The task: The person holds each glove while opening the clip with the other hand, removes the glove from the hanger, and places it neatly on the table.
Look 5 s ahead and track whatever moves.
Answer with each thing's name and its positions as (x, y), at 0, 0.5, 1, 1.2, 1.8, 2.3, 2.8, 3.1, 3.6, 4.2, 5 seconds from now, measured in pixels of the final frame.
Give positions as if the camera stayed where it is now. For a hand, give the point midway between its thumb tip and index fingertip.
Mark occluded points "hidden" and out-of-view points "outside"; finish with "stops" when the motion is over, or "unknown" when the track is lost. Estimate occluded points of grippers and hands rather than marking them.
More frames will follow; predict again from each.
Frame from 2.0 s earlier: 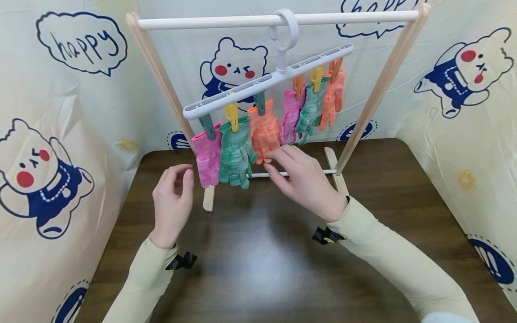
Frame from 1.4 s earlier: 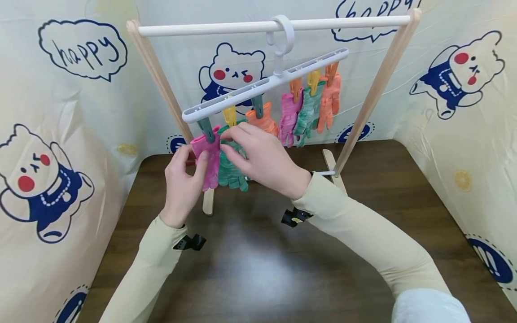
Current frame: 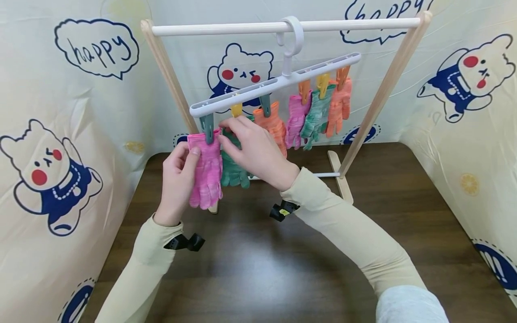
pink glove: (206, 170) (215, 169) (218, 171) (218, 171) (219, 170) (219, 171) (218, 176) (217, 178) (217, 182) (215, 185) (210, 188)
left hand: (192, 148) (201, 147) (204, 147) (204, 147) (204, 150) (204, 152) (205, 159) (205, 162) (205, 166) (204, 168) (199, 173)
right hand: (210, 134) (203, 125) (202, 121) (202, 120) (202, 119) (203, 119) (203, 118) (203, 118) (205, 117) (210, 121) (238, 141)

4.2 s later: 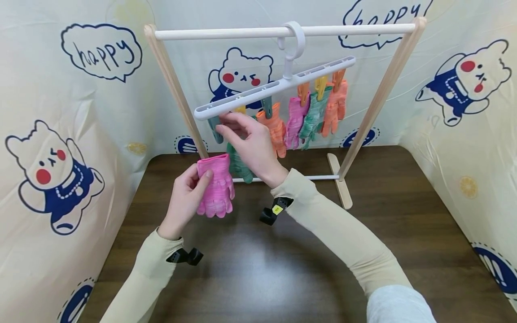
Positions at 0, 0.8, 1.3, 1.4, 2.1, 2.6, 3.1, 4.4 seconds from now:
pink glove: (216, 186) (209, 190) (203, 192) (202, 193) (187, 194) (177, 188) (190, 194) (172, 203)
left hand: (204, 169) (199, 173) (195, 181) (194, 182) (177, 187) (165, 185) (178, 197) (181, 212)
right hand: (211, 123) (238, 143) (260, 156) (264, 159) (286, 174) (294, 176) (296, 178) (295, 195)

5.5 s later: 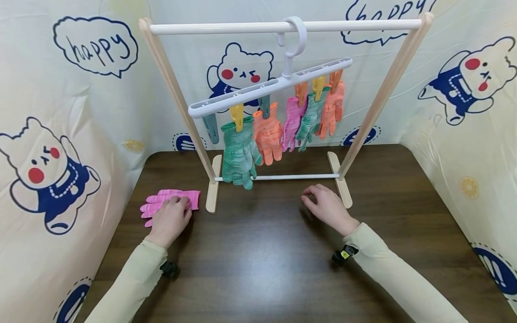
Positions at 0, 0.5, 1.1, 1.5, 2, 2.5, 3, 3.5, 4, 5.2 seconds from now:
green glove: (240, 154) (240, 154) (240, 154) (240, 154) (240, 154) (238, 159) (239, 161) (241, 162) (242, 167) (238, 179)
left hand: (181, 207) (192, 196) (203, 183) (207, 173) (217, 161) (224, 152) (226, 146) (227, 143) (227, 144) (225, 150)
right hand: (296, 196) (294, 195) (285, 182) (283, 173) (275, 158) (261, 147) (250, 133) (241, 124) (236, 121) (227, 109)

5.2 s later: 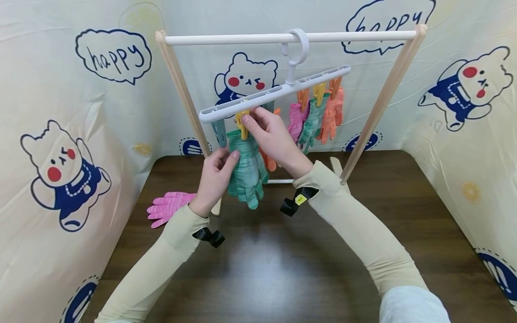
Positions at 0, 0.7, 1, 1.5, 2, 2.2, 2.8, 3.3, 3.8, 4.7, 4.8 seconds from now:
green glove: (246, 170) (245, 169) (246, 170) (247, 170) (246, 173) (244, 176) (240, 183) (237, 185) (236, 186) (231, 187) (230, 188)
left hand: (231, 152) (230, 152) (230, 152) (231, 153) (231, 158) (230, 162) (226, 170) (222, 174) (221, 175) (218, 179) (217, 180)
right hand: (234, 113) (233, 112) (233, 112) (234, 112) (234, 112) (234, 111) (233, 114) (234, 114) (237, 114) (268, 135) (271, 139)

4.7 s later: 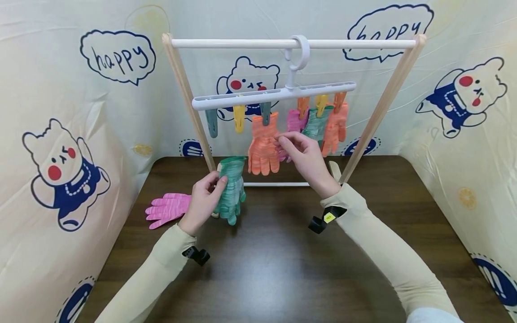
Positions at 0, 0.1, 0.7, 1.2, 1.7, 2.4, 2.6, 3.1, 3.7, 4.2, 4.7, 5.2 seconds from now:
green glove: (232, 189) (231, 189) (239, 185) (262, 191) (257, 207) stops
left hand: (219, 180) (218, 181) (229, 184) (246, 197) (258, 217) (256, 216) (255, 215) (256, 214) (254, 215) (254, 214) (255, 206) (245, 186)
right hand: (270, 138) (273, 141) (288, 162) (295, 167) (295, 171) (297, 173) (298, 173) (298, 175) (295, 175) (296, 176) (295, 161) (288, 145)

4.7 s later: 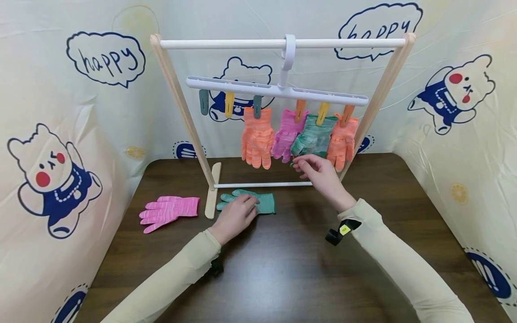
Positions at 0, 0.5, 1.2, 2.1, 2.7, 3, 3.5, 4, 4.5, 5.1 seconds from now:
orange glove: (258, 138) (258, 138) (258, 138) (257, 135) (252, 139) (253, 142) (254, 146) (254, 148) (255, 150) (255, 153)
left hand: (250, 207) (240, 187) (230, 156) (239, 122) (241, 122) (241, 123) (242, 126) (242, 129) (243, 132) (241, 136)
right hand: (289, 161) (281, 145) (260, 122) (255, 104) (250, 102) stops

